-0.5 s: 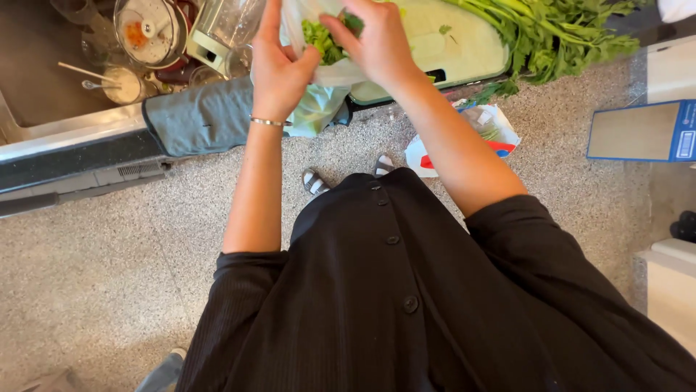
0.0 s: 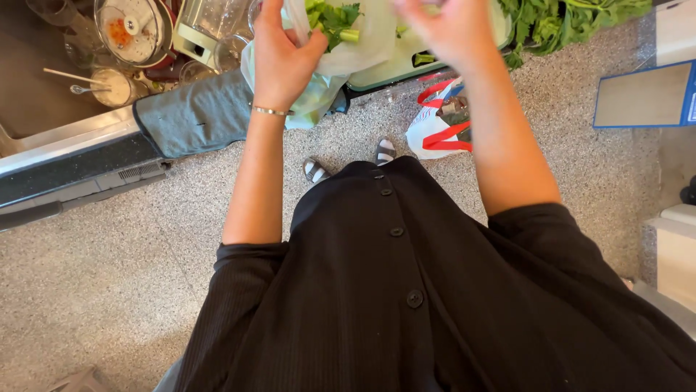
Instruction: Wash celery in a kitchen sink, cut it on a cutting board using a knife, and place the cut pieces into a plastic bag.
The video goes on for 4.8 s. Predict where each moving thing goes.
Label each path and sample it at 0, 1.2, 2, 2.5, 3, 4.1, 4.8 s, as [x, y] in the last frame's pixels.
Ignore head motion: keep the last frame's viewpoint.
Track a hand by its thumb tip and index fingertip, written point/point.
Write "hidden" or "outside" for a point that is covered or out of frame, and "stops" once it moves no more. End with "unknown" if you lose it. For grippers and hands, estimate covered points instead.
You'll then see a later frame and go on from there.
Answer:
translucent plastic bag: [339, 39] [338, 38] [349, 50] [325, 51] [325, 41] [314, 30] [312, 16]
handful of chopped celery: [333, 22] [336, 19] [350, 34] [319, 38] [314, 29] [308, 19] [301, 12]
left hand: [320, 34]/outside [312, 52]/outside [337, 75]/[304, 7] [297, 68]/[245, 5] [288, 71]/outside [276, 42]/outside [269, 35]/outside

